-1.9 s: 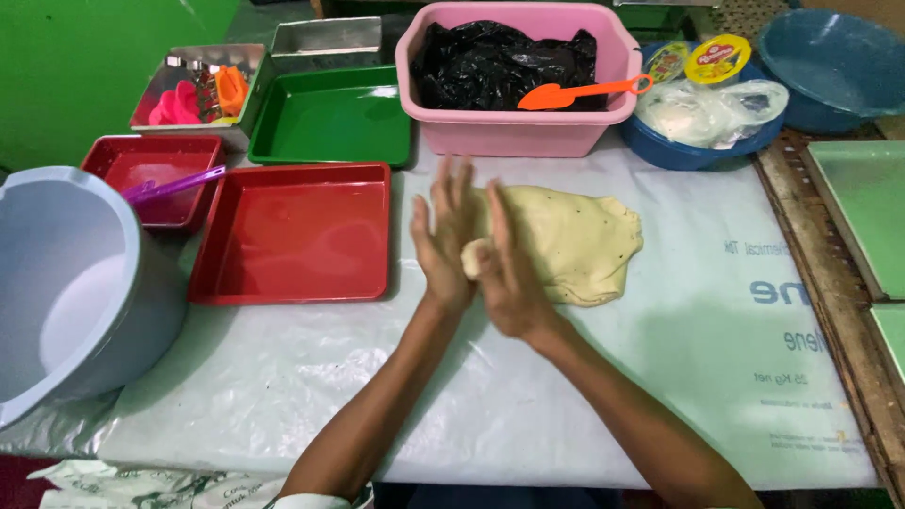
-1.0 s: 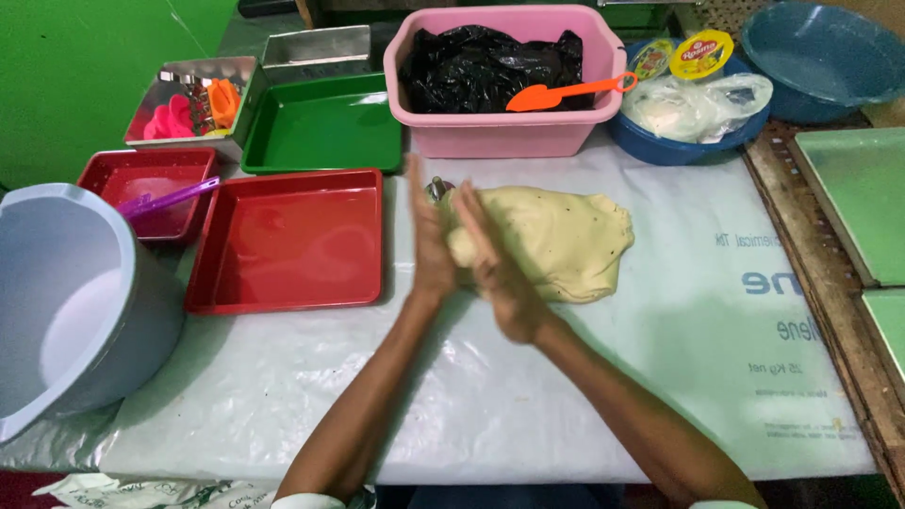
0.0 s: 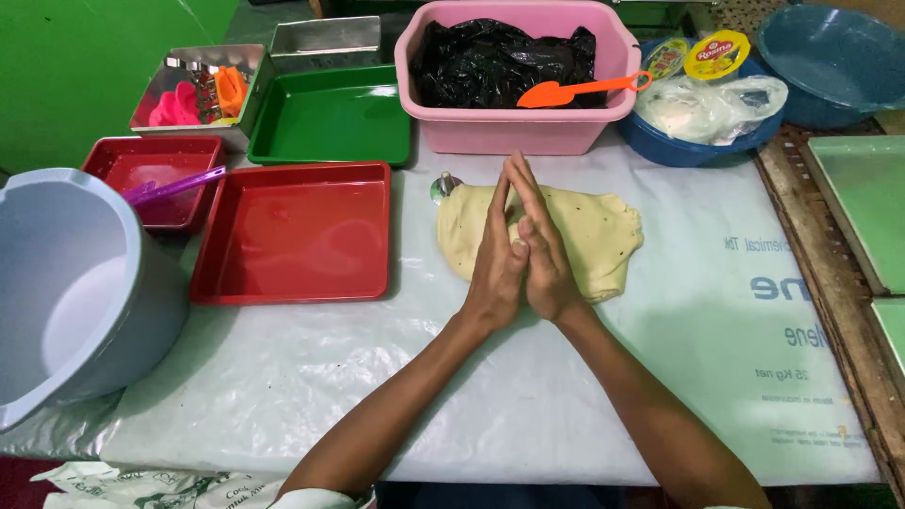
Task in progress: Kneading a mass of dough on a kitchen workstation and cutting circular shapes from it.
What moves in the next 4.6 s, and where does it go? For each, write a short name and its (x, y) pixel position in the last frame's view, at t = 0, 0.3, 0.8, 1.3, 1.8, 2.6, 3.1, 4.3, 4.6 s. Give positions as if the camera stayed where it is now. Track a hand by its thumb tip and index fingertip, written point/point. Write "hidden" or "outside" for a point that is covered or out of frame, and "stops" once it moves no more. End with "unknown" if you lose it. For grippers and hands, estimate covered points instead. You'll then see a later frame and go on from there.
small round piece of dough: (516, 238) (529, 244) (494, 234) (509, 240) (507, 255) (523, 255) (501, 247) stops
left hand: (515, 225)/(500, 175) (544, 247)/(529, 202) (510, 215)/(484, 177) (521, 244)/(485, 186) (517, 243)/(485, 192) (525, 245)/(501, 196) (500, 226)/(498, 198) (515, 258)/(502, 202) (523, 268)/(503, 202)
right hand: (520, 217)/(503, 161) (565, 208)/(535, 158) (494, 265)/(483, 206) (489, 267)/(484, 191) (489, 279)/(480, 209) (497, 267)/(497, 243) (489, 270)/(491, 225) (498, 260)/(488, 226) (501, 268)/(481, 234)

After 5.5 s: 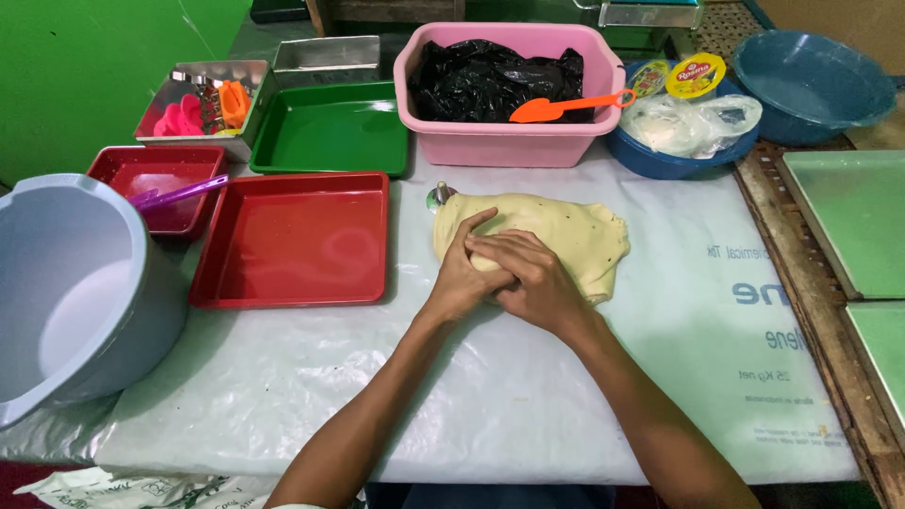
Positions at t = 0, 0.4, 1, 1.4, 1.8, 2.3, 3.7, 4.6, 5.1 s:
small round piece of dough: (486, 259) (487, 258) (485, 256) (500, 254) (514, 266) (513, 264) (494, 257) stops
left hand: (517, 278)/(490, 211) (511, 275)/(486, 206) (508, 270)/(480, 196) (490, 237)/(471, 203) (526, 281)/(491, 197) (525, 279)/(493, 201) (492, 235)/(481, 213) (528, 278)/(519, 255) (532, 287)/(518, 260)
right hand: (486, 274)/(467, 245) (489, 264)/(470, 244) (483, 298)/(477, 227) (479, 268)/(498, 232) (478, 285)/(482, 251) (481, 278)/(490, 259) (480, 274)/(480, 232) (487, 267)/(481, 245) (498, 262)/(478, 241)

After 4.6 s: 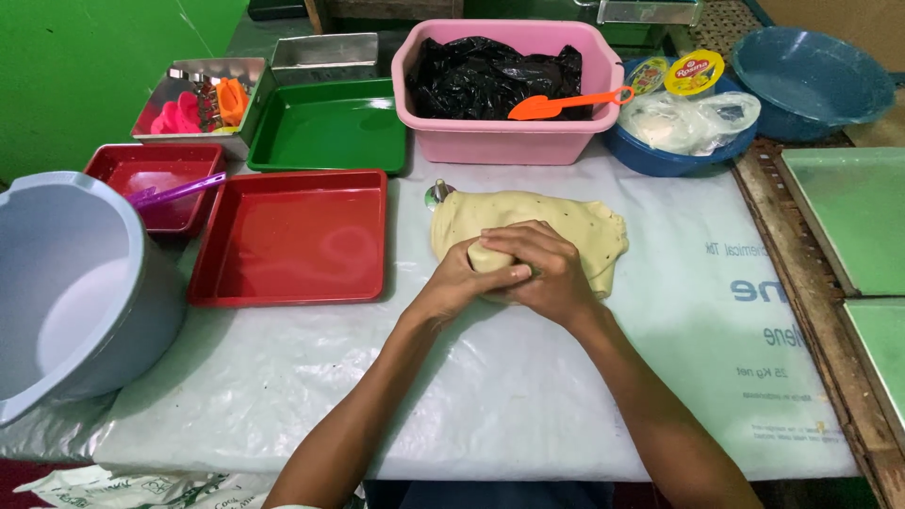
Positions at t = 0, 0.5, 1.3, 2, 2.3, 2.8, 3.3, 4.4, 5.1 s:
left hand: (527, 276)/(518, 253) (531, 285)/(517, 258) (526, 283)/(515, 258) (519, 284)/(521, 264) (514, 284)/(516, 264) (519, 270)/(499, 216) (511, 248)/(481, 205) (516, 257)/(483, 199) (507, 251)/(488, 207)
right hand: (486, 265)/(479, 242) (496, 259)/(477, 238) (509, 263)/(474, 240) (483, 274)/(465, 252) (487, 273)/(463, 251) (487, 286)/(488, 205) (488, 268)/(493, 231) (487, 283)/(478, 235) (490, 274)/(487, 230)

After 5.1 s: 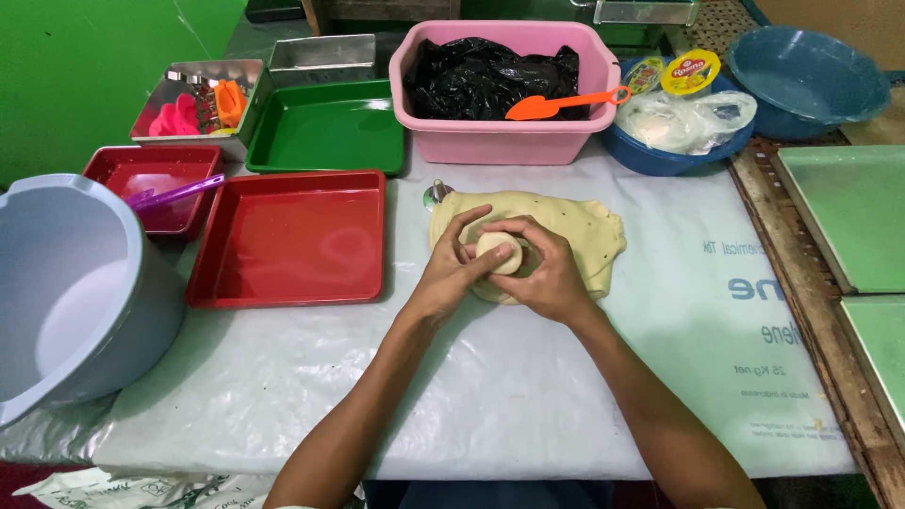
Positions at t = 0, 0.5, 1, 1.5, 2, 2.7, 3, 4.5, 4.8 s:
small round piece of dough: (498, 253) (510, 265) (499, 257) (485, 256) (480, 259) (480, 260) (482, 258) (511, 264) (506, 267)
left hand: (505, 250)/(486, 207) (509, 252)/(492, 210) (533, 298)/(513, 219) (528, 280)/(512, 230) (517, 274)/(511, 259) (518, 279)/(511, 260) (517, 281)/(509, 255) (522, 276)/(492, 207) (514, 279)/(485, 208)
right hand: (488, 273)/(485, 229) (477, 284)/(481, 253) (488, 275)/(489, 238) (513, 262)/(479, 239) (493, 274)/(464, 247) (481, 270)/(460, 245) (490, 266)/(467, 242) (477, 281)/(485, 257) (480, 296)/(478, 261)

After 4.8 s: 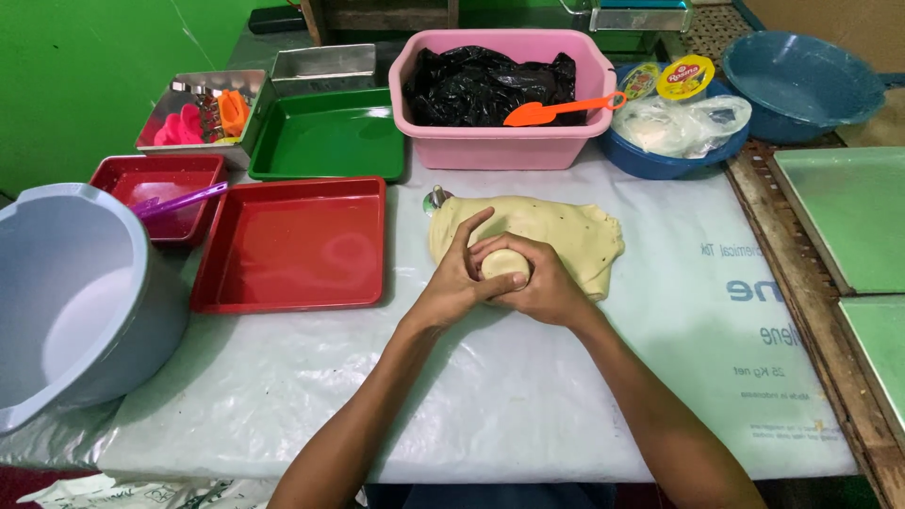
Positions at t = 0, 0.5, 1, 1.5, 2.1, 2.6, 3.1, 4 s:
left hand: (512, 281)/(484, 211) (505, 255)/(492, 219) (517, 275)/(497, 212) (518, 286)/(501, 213) (483, 238)/(490, 220) (513, 273)/(497, 217) (508, 264)/(492, 214) (510, 282)/(480, 213)

